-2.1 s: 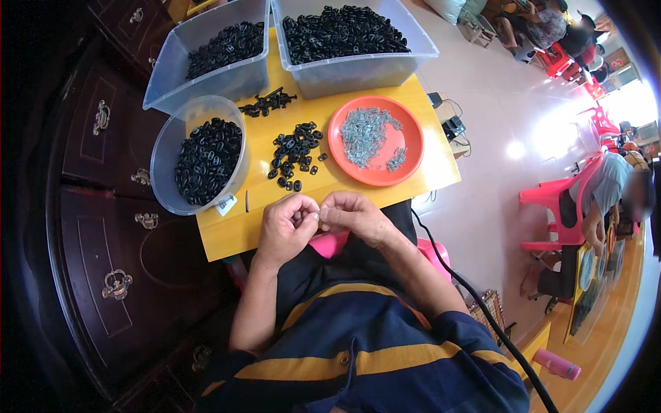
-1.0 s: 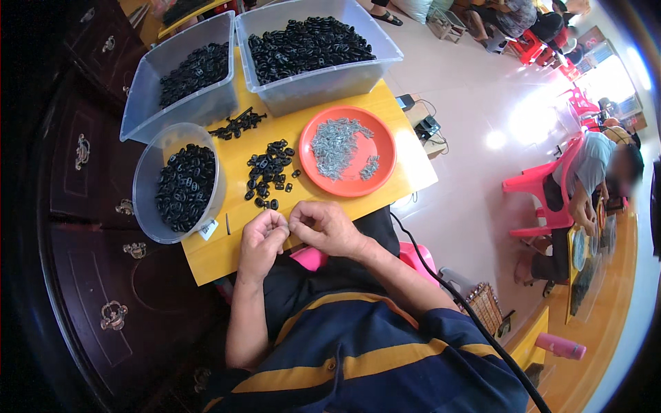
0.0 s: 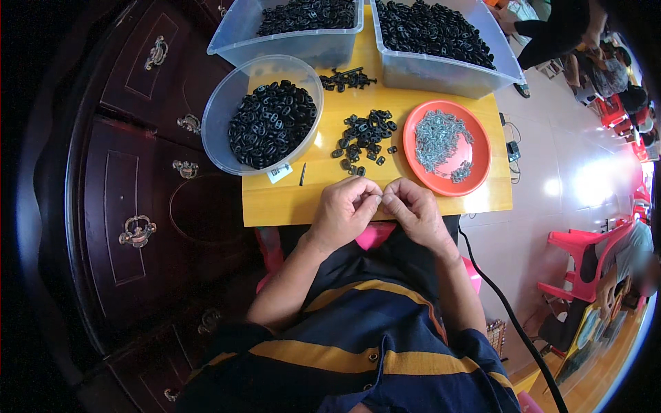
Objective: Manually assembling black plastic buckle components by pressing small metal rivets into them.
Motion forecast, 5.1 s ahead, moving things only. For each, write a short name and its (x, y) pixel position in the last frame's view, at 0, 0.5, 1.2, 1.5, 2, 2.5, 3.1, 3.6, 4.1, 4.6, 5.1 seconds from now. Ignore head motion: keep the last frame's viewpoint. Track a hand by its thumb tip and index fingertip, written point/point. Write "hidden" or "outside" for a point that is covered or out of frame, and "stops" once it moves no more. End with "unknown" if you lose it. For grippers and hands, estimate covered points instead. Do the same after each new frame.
right hand: (386, 198)/(389, 202) (388, 203)/(393, 200) (391, 204)/(397, 202) (435, 171)/(439, 171) (428, 176)/(429, 175) (383, 198)/(387, 191) (381, 201)/(384, 192) (395, 195)/(391, 189) (393, 197)/(391, 189) (390, 199)/(391, 190) (392, 202)/(393, 194)

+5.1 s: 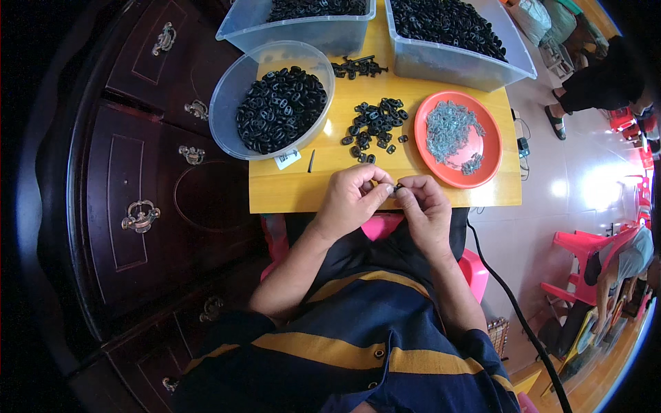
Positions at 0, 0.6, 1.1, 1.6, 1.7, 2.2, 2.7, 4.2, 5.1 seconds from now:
small black buckle insert: (399, 187) (428, 179) (416, 180) (413, 181) (413, 182) (410, 184) (407, 185) (395, 189) hidden
black oval buckle shell: hidden (382, 187) (383, 178) (389, 179) (388, 177) (380, 170) (389, 177) (390, 187) (390, 185)
left hand: (387, 187)/(388, 185) (383, 194)/(383, 182) (387, 184)/(388, 173) (389, 187)/(393, 171) (390, 185)/(393, 171) (384, 174)/(386, 171) (389, 185)/(392, 168) (387, 193)/(397, 181) (390, 192)/(394, 174)
right hand: (401, 192)/(403, 184) (434, 181)/(433, 174) (421, 182)/(420, 174) (418, 184)/(417, 176) (417, 184)/(417, 176) (414, 185)/(412, 178) (412, 187)/(410, 178) (400, 188)/(391, 186) (404, 180)/(392, 184)

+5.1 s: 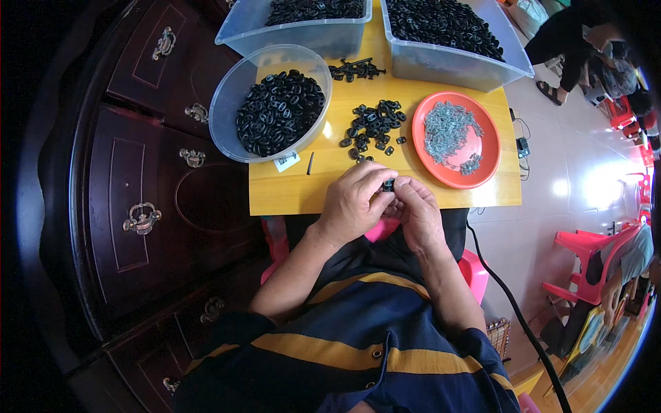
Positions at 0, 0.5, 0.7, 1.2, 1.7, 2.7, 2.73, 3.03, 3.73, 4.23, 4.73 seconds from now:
black oval buckle shell: (388, 186) (388, 187) (389, 185) (385, 157) hidden hidden hidden hidden hidden hidden hidden
small black buckle insert: (401, 140) (401, 140) (401, 140) (401, 140) (401, 140) hidden hidden hidden (391, 184) hidden hidden
left hand: (389, 193)/(392, 175) (389, 192)/(393, 178) (390, 190)/(394, 177) (380, 178)/(375, 152) (376, 175)/(376, 166) (380, 179)/(379, 174) (379, 178)/(379, 174) (381, 182)/(381, 176) (392, 191)/(389, 179) (391, 190)/(390, 186) (386, 185)/(385, 184)
right hand: (402, 181)/(390, 185) (400, 183)/(393, 190) (400, 180)/(393, 187) (394, 153)/(389, 161) (387, 30)/(390, 22) (404, 139)/(411, 129) (403, 138)/(411, 129) (402, 141)/(408, 132) (397, 180)/(392, 180) (410, 184)/(407, 177) (453, 159)/(458, 157)

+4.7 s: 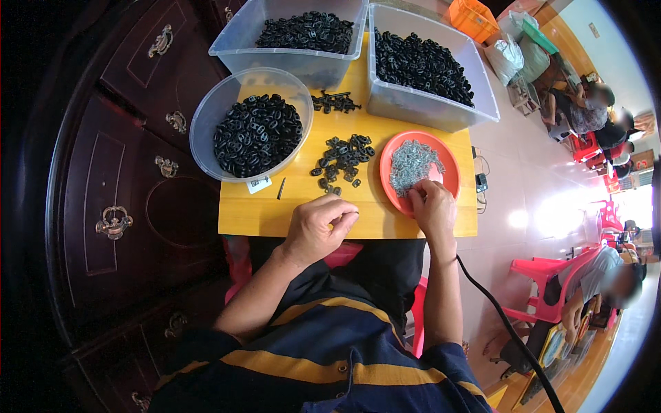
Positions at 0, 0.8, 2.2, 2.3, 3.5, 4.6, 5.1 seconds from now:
left hand: (352, 214)/(352, 213) (348, 212)/(348, 213) (345, 206)/(343, 202) (346, 206)/(344, 202) (365, 223)/(367, 217) (350, 208)/(353, 205) (355, 217)/(356, 215)
right hand: (414, 193)/(419, 191) (414, 194)/(417, 191) (406, 189)/(413, 190) (406, 189)/(413, 190) (379, 187)/(370, 189) (367, 203)/(362, 211) (366, 214)/(363, 220)

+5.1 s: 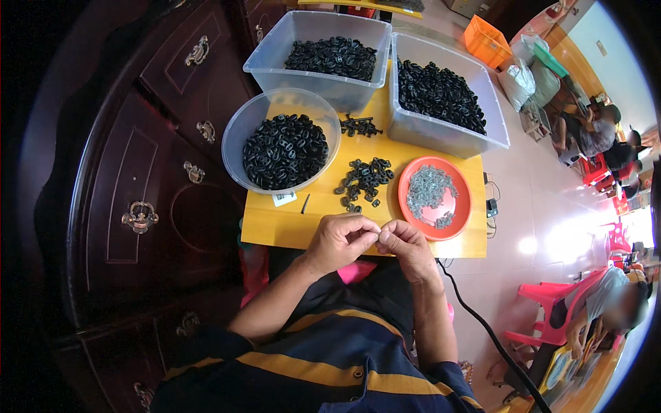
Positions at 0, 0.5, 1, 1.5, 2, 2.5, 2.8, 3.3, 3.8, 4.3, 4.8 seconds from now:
right hand: (384, 232)/(381, 237) (378, 230)/(377, 233) (380, 235)/(383, 236) (375, 227)/(376, 234) (422, 207)/(423, 211) (395, 230)/(395, 228) (382, 235)/(380, 235) (387, 227)/(379, 232) stops

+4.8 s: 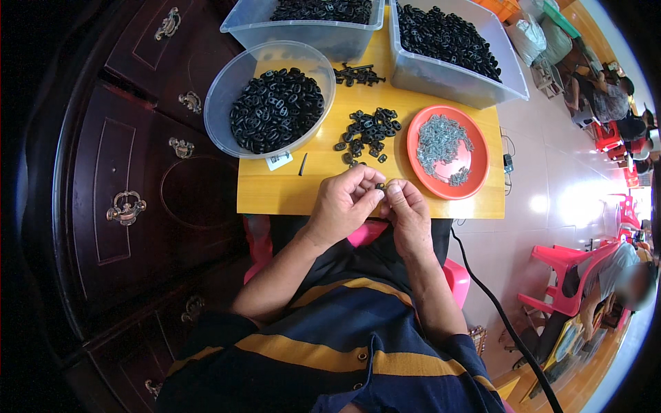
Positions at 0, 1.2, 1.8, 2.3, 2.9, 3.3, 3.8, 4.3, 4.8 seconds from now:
left hand: (379, 193)/(380, 181) (377, 197)/(382, 190) (373, 181)/(374, 174) (376, 184)/(376, 182) (375, 188)/(377, 185) (375, 188)/(375, 190) (377, 194)/(378, 193) (336, 169)/(343, 156) (342, 157)/(344, 152)
right hand: (394, 185)/(386, 190) (386, 193)/(384, 197) (387, 191)/(384, 188) (383, 191)/(382, 187) (387, 188)/(383, 191) (385, 193)/(381, 193) (388, 197)/(385, 197) (398, 193)/(394, 196) (399, 192)/(393, 196)

